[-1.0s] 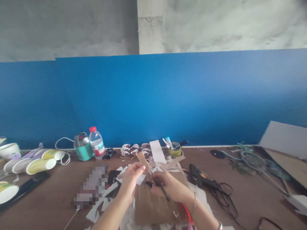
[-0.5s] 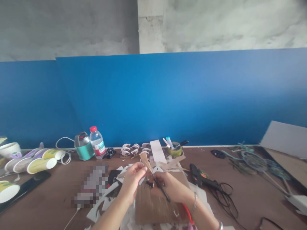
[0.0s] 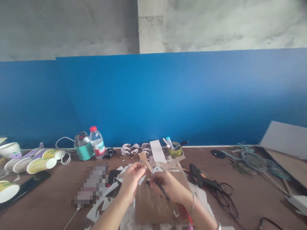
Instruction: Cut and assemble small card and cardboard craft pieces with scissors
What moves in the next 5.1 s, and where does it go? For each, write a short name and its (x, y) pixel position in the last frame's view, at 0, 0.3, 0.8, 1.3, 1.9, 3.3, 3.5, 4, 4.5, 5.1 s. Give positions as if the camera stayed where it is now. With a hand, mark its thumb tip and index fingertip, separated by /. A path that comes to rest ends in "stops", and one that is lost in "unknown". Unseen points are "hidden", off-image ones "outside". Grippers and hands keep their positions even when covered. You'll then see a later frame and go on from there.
small brown cardboard piece: (144, 161) (144, 161) (144, 161) (144, 161) (143, 163) (145, 166) (145, 167) (146, 169) (146, 171) (147, 172)
right hand: (155, 189)/(154, 190) (157, 189)/(155, 189) (153, 188)/(153, 190) (152, 187)/(154, 189) (155, 190)/(153, 192) (151, 185)/(149, 187) (152, 188)/(151, 188) (151, 187)/(155, 189) (150, 188)/(153, 187) (148, 186)/(154, 187)

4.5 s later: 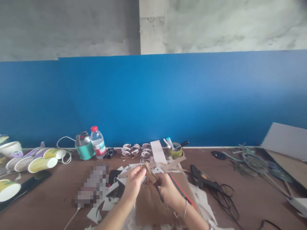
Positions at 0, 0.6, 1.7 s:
black-handled scissors: (155, 182) (154, 182) (174, 183)
right hand: (150, 188)/(154, 188) (148, 187)/(154, 188) (176, 191)/(179, 185)

